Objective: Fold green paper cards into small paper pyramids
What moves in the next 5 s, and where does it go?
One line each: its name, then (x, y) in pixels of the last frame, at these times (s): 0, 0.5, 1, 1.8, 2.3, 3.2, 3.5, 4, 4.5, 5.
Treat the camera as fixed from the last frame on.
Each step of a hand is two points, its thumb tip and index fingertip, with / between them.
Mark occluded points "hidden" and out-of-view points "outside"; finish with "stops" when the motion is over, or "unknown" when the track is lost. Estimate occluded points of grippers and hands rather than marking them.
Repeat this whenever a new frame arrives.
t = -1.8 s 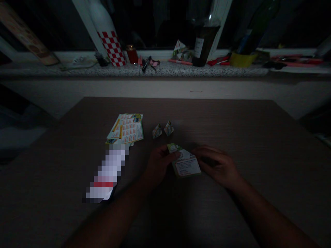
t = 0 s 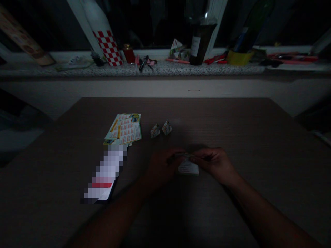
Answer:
green and white printed paper card: (188, 165) (181, 161) (181, 157) (189, 159) (189, 160) (189, 161) (189, 162) (189, 162) (191, 157) (188, 153)
left hand: (184, 158)/(187, 153) (180, 154)/(178, 150) (186, 159)/(184, 157) (184, 156)/(186, 157) (183, 158)/(186, 159) (184, 158)/(187, 159) (184, 158)/(188, 160) (183, 158)/(187, 158) (183, 154)/(186, 156) (180, 150)/(181, 153)
right hand: (190, 159)/(188, 159) (193, 161)/(186, 153) (188, 165)/(188, 162) (191, 157)/(204, 170) (190, 159)/(200, 170) (191, 159)/(201, 171) (191, 159)/(198, 170) (190, 158)/(198, 170) (186, 160)/(188, 158) (184, 156)/(184, 154)

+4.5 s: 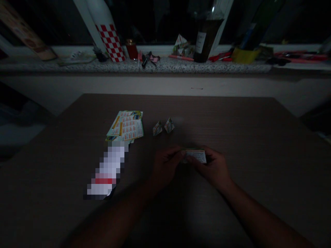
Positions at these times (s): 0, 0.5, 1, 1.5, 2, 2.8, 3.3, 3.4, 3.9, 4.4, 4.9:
green and white printed paper card: (194, 156) (191, 151) (188, 150) (189, 158) (189, 155) (190, 153) (188, 150) (188, 150) (188, 149) (189, 153) (188, 158)
left hand: (186, 152)/(189, 154) (183, 148)/(184, 151) (180, 146)/(183, 148) (186, 157)/(185, 162) (186, 154)/(185, 157) (185, 152)/(183, 156) (184, 151)/(183, 154) (184, 151)/(182, 154) (183, 150)/(182, 153) (183, 156)/(185, 158) (182, 158)/(185, 158)
right hand: (189, 158)/(190, 157) (187, 154)/(186, 152) (191, 151)/(191, 153) (193, 158)/(193, 159) (199, 151)/(196, 160) (191, 158)/(193, 168) (189, 160)/(193, 166) (189, 160)/(193, 166) (187, 162)/(191, 168) (200, 147)/(198, 154) (192, 161)/(192, 162)

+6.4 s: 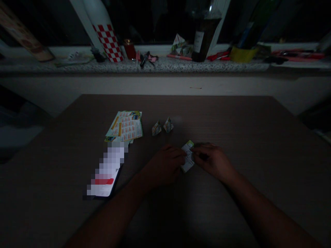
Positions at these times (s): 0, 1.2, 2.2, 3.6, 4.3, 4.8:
left hand: (180, 168)/(187, 165) (182, 166)/(184, 165) (183, 156)/(180, 158) (190, 162)/(180, 157) (184, 160)/(175, 160) (173, 158)/(172, 155)
right hand: (194, 156)/(189, 152) (192, 160)/(188, 155) (191, 161)/(188, 155) (194, 163)/(184, 157) stops

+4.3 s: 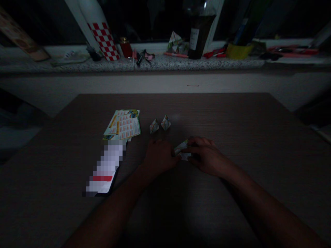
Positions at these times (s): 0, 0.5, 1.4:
left hand: (181, 157)/(173, 156) (170, 155)/(169, 152) (180, 155)/(181, 154)
right hand: (192, 159)/(181, 152) (192, 159)/(181, 152) (194, 156)/(191, 155)

